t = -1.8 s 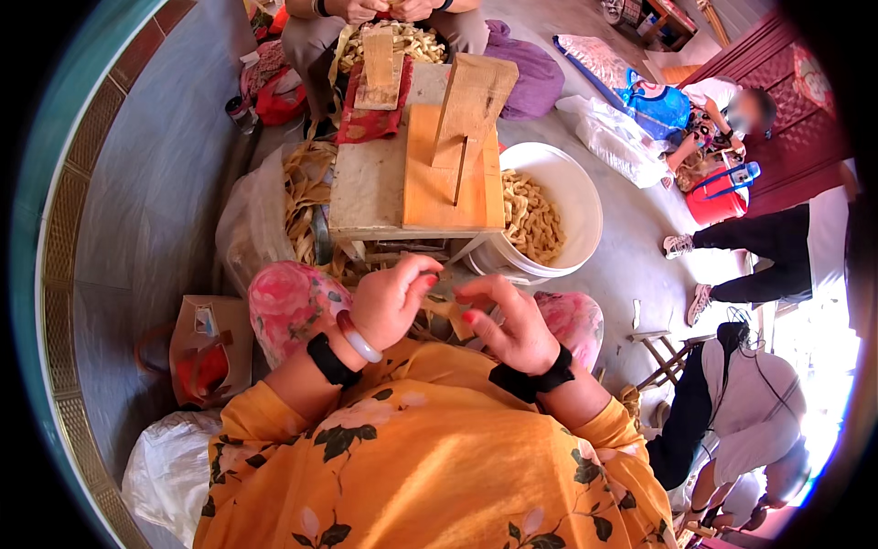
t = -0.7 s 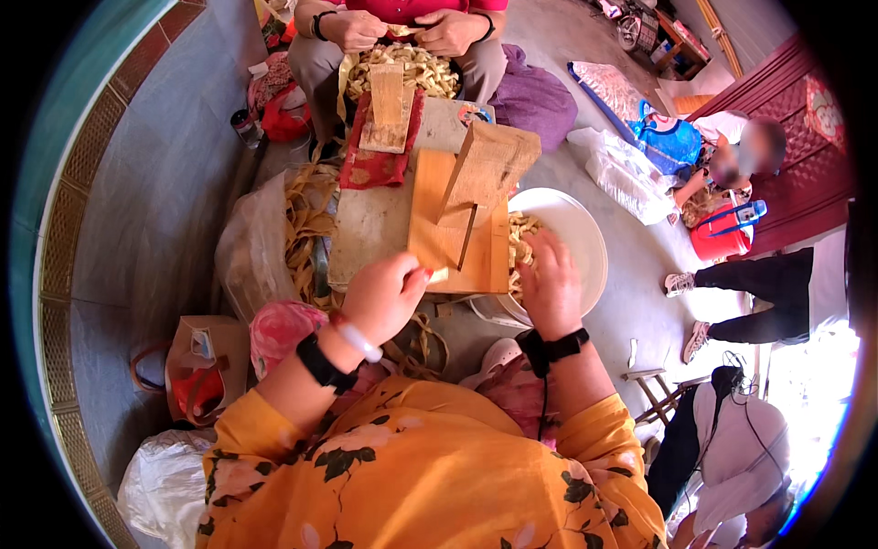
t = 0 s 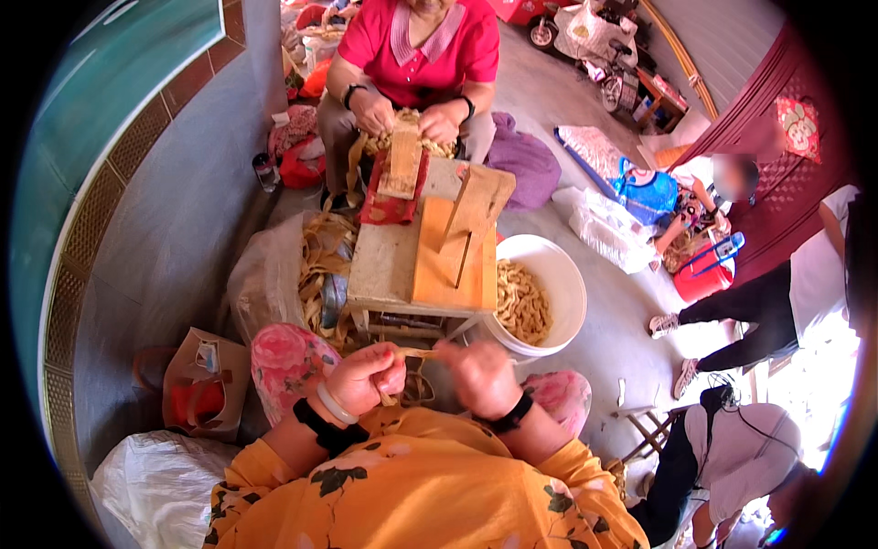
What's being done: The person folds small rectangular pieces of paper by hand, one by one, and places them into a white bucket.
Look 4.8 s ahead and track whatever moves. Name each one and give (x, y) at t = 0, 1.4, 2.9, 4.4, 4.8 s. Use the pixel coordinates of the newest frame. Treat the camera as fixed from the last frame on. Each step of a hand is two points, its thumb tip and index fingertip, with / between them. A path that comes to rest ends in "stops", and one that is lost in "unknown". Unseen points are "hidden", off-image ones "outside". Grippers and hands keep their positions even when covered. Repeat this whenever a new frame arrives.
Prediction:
long tan paper-like strip: (416, 353) (438, 386) (425, 364) (447, 289) (442, 290)
left hand: (387, 356)/(399, 364) (434, 392)/(439, 379) (415, 368)/(422, 359) (431, 288)/(424, 288) (428, 287)/(423, 290)
right hand: (454, 367)/(445, 349) (448, 373)/(445, 374) (428, 372)/(431, 360) (483, 290)/(484, 287) (472, 300)/(476, 283)

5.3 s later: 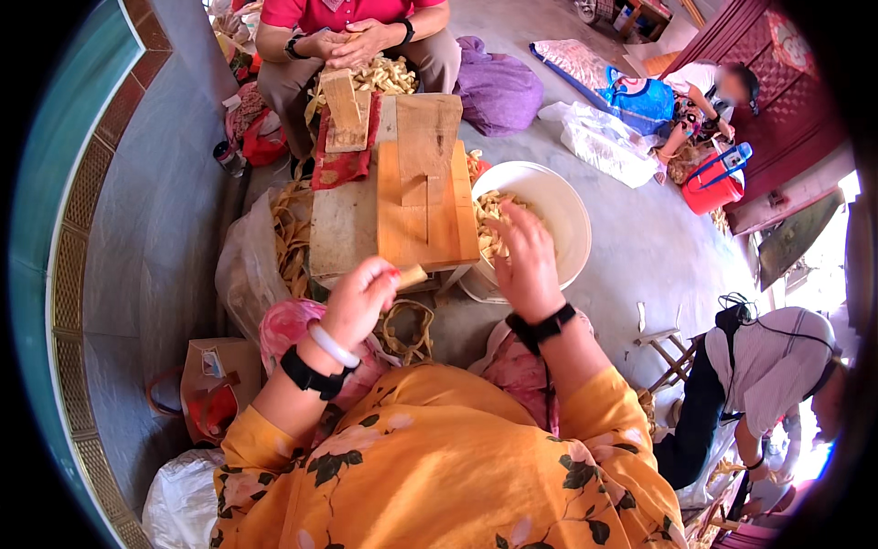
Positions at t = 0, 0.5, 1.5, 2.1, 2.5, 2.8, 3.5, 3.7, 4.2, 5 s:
long tan paper-like strip: (409, 277) (435, 326) (447, 346) (441, 318) (423, 335) (420, 324) (417, 261) (430, 331) (430, 314) (437, 335)
left hand: (395, 277)/(397, 282) (414, 338)/(415, 349) (437, 347)/(443, 335) (432, 328)/(437, 317) (424, 313)/(426, 303) (404, 293)/(410, 296) (403, 263)/(392, 273) (428, 319)/(434, 327) (422, 332)/(440, 307) (437, 340)/(437, 326)
right hand: (500, 249)/(495, 221) (477, 320)/(466, 306) (453, 337)/(443, 330) (439, 339)/(445, 329) (433, 353)/(439, 342) (451, 332)/(450, 327) (504, 238)/(502, 214) (454, 335)/(443, 321) (439, 379)/(431, 368) (450, 344)/(450, 317)

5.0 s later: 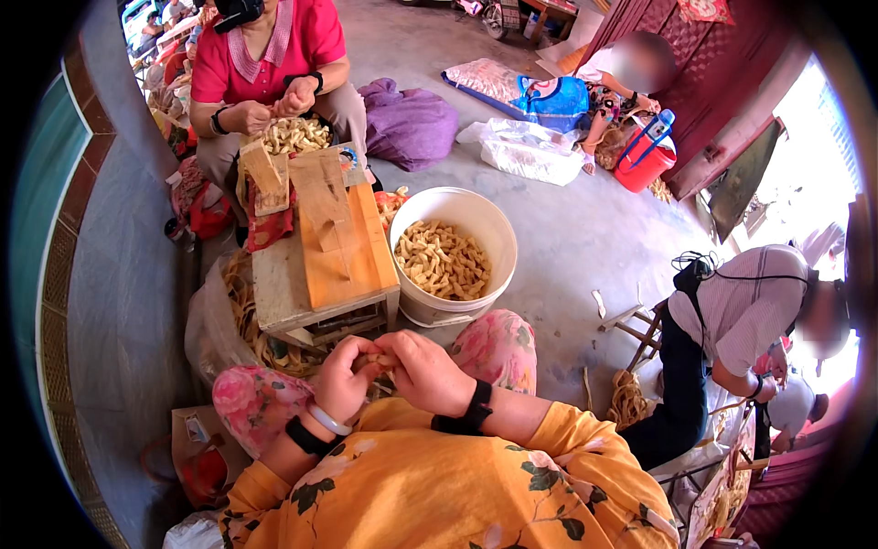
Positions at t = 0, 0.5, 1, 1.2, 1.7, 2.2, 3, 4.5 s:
long tan paper-like strip: (377, 361) (373, 366) (357, 354) (355, 329) (345, 298) (348, 336) (383, 360) (343, 264)
left hand: (380, 367)/(377, 353) (355, 335)/(363, 334) (338, 323)/(347, 324) (336, 328)/(343, 333) (332, 299)/(334, 305) (310, 338)/(322, 344) (376, 363)/(372, 349) (319, 266)/(315, 270)
right hand: (391, 367)/(383, 342) (388, 373)/(393, 371) (386, 366)/(385, 355) (384, 322)/(380, 315) (414, 261)/(407, 242) (396, 361)/(375, 351) (392, 375)/(382, 357) (374, 266)/(373, 257)

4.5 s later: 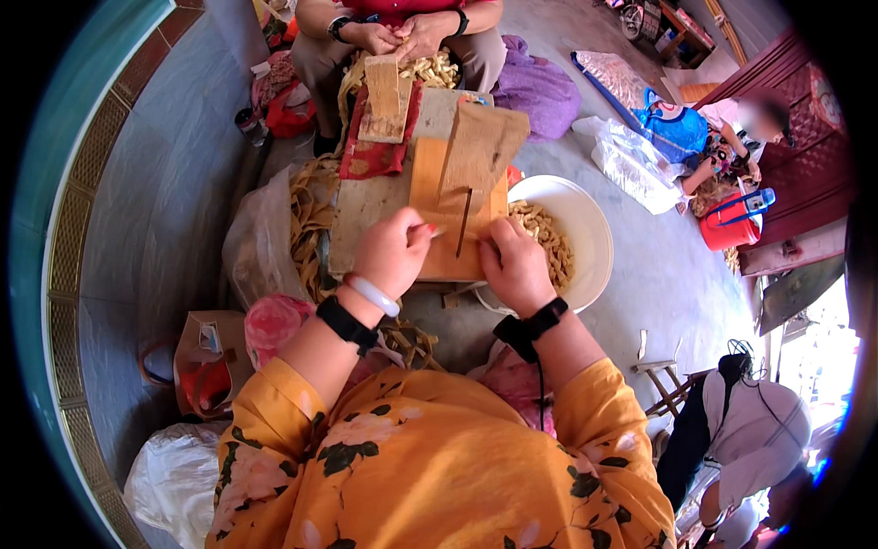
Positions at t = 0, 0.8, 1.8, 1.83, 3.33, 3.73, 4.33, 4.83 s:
long tan paper-like strip: (450, 231) (457, 320) (466, 331) (465, 331) (440, 348) (437, 316) (456, 364) (449, 340)
left hand: (422, 223)/(416, 226) (441, 342)/(465, 312) (454, 343)/(460, 331) (451, 338)/(456, 327) (442, 334)/(446, 339) (408, 337)/(424, 334) (449, 375)/(457, 356) (441, 341)/(445, 328)
right hand: (483, 245)/(485, 235) (458, 387)/(450, 367) (464, 351)/(468, 348) (463, 353)/(467, 350) (463, 357)/(456, 339) (482, 352)/(479, 338) (464, 355)/(463, 354) (465, 344)/(462, 330)

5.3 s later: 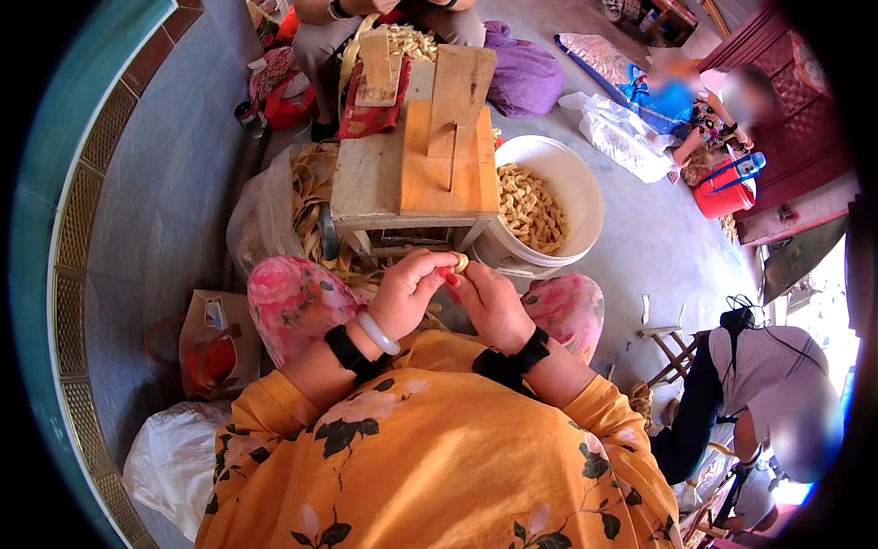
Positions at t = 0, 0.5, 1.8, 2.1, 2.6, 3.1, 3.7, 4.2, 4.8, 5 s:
long tan paper-like strip: (460, 262) (434, 277) (445, 286) (427, 267) (445, 328) (458, 322) (435, 305) (439, 271) (446, 280) (443, 291)
left hand: (442, 269)/(450, 257) (435, 241)/(440, 235) (427, 292)/(432, 303) (417, 275)/(440, 267) (443, 332)/(452, 333) (449, 328)/(454, 308) (434, 306)/(433, 296) (435, 284)/(433, 275) (432, 246)/(433, 245) (444, 256)/(448, 249)
right hand: (455, 282)/(458, 282) (451, 295)/(456, 286) (472, 287)/(470, 282) (466, 328)/(445, 321) (455, 326)/(454, 323) (460, 296)/(453, 301) (447, 317)/(443, 296) (449, 288)/(450, 276) (479, 275)/(479, 278) (456, 306)/(461, 293)

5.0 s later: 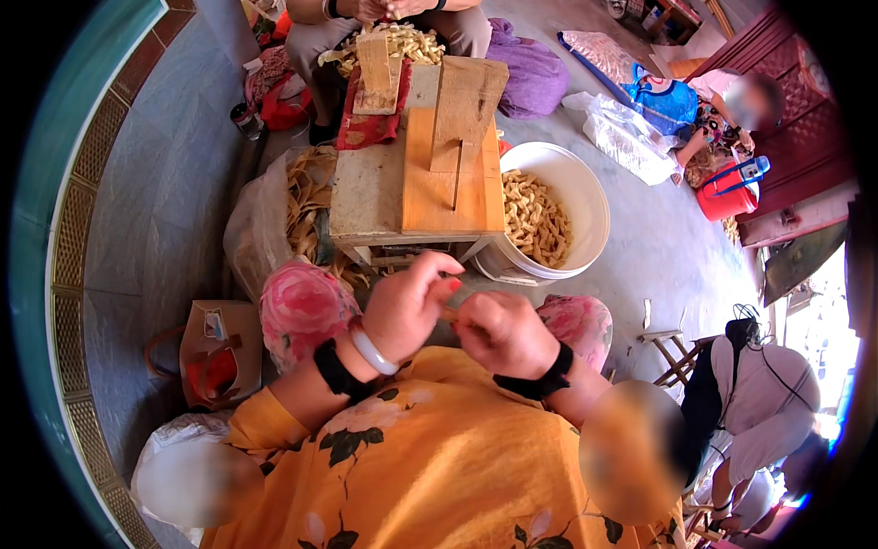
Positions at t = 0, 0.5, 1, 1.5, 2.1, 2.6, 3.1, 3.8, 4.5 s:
long tan paper-like strip: (449, 316) (529, 351) (450, 200) (443, 291) (460, 277) (465, 314) (440, 278) (442, 301) (455, 197)
left hand: (449, 279)/(453, 272) (490, 346)/(491, 343) (427, 190)/(419, 193) (435, 286)/(438, 296) (441, 297)/(458, 281) (453, 312)/(466, 289) (441, 290)/(444, 284) (427, 261)/(429, 258) (436, 192)/(427, 200)
right hand: (461, 330)/(467, 320) (563, 344)/(563, 339) (488, 203)/(487, 196) (463, 293)/(468, 281) (455, 314)/(450, 302) (469, 285)/(461, 281) (460, 296)/(461, 285) (463, 304)/(468, 299) (488, 205)/(486, 198)

